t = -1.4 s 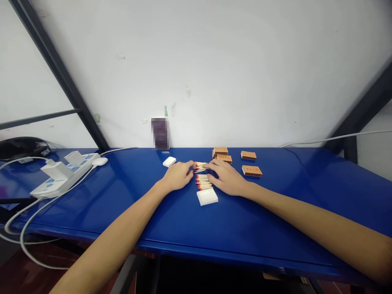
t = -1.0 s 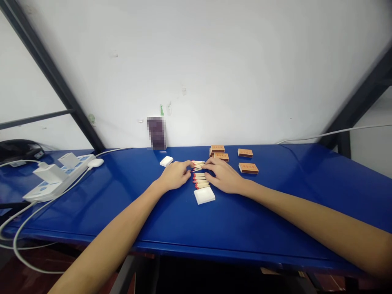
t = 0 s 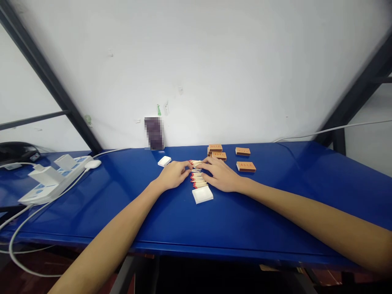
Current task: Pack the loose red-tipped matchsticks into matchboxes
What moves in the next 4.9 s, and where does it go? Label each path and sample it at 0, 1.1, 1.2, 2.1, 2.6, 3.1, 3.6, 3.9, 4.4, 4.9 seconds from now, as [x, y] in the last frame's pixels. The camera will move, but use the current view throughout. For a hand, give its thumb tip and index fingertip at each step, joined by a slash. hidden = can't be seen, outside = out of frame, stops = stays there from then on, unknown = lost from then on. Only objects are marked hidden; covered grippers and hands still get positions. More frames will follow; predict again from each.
right hand: [203, 174]/[195, 169] [203, 174]/[195, 171] [202, 174]/[195, 172] [202, 175]/[194, 175] [203, 176]/[195, 175] [202, 176]/[194, 176] [204, 173]/[195, 173] [205, 174]/[196, 176] [207, 173]/[197, 171] [206, 170]/[202, 172]

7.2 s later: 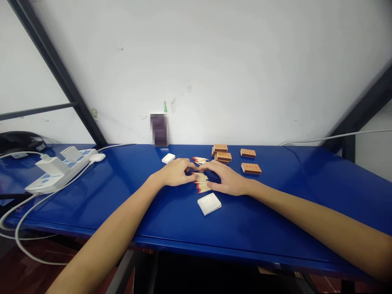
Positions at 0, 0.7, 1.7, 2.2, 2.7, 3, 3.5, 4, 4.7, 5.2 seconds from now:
white matchbox tray: [209, 203] [209, 203] [209, 203] [209, 203] [205, 190] [202, 190] [202, 190] [203, 188] [203, 183] [204, 184]
bunch of red-tipped matchsticks: [203, 182] [200, 179] [202, 176] [204, 176] [206, 178] [205, 175] [204, 175] [205, 173] [206, 174] [206, 179]
left hand: [198, 176]/[198, 172] [203, 187]/[196, 180] [201, 179]/[197, 181] [208, 182]/[198, 177] [210, 200]/[211, 188] [200, 169]/[202, 167] [205, 176]/[204, 172] [204, 198]/[210, 166] [207, 192]/[211, 168] [208, 190]/[209, 173]
right hand: [208, 183]/[198, 172] [206, 183]/[201, 178] [205, 178]/[201, 177] [205, 178]/[203, 179] [210, 177]/[207, 179] [206, 176]/[203, 177] [206, 176]/[202, 177] [208, 175]/[204, 176] [208, 177]/[206, 175] [208, 181]/[204, 179]

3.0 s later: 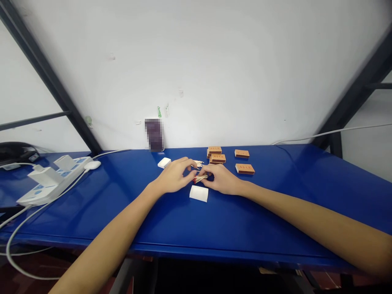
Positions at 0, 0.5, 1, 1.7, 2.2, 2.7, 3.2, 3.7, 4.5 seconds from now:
white matchbox tray: [199, 194] [199, 194] [199, 191] [199, 186] [200, 186] [201, 186] stops
left hand: [195, 172]/[197, 170] [201, 179]/[199, 175] [201, 200]/[205, 169] [203, 195]/[206, 170] [204, 193]/[204, 176] [203, 190]/[200, 184] [203, 192]/[198, 182] [204, 192]/[196, 185] [192, 181]/[198, 184]
right hand: [202, 179]/[198, 180] [202, 179]/[198, 180] [204, 178]/[199, 178] [204, 179]/[201, 178] [204, 184]/[200, 182] [204, 184]/[202, 185] [211, 173]/[203, 177] [210, 176]/[202, 176] [210, 176]/[201, 180]

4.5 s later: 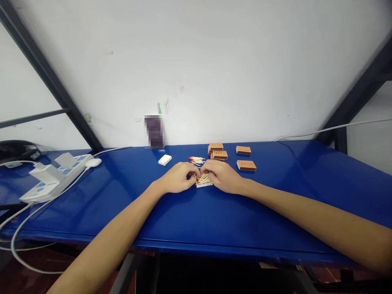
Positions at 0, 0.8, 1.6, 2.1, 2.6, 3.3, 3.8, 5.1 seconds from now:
left hand: [193, 178]/[199, 181] [202, 176]/[200, 180] [209, 197]/[208, 186] [198, 189]/[194, 183] [191, 186]/[188, 185] [198, 185]/[195, 186] [203, 184]/[196, 183] [197, 185]/[199, 184]
right hand: [212, 173]/[202, 177] [212, 170]/[207, 176] [212, 165]/[207, 169] [210, 179]/[215, 180] [208, 180]/[215, 182] [205, 186]/[201, 180] [206, 186]/[202, 181] [202, 189]/[205, 183]

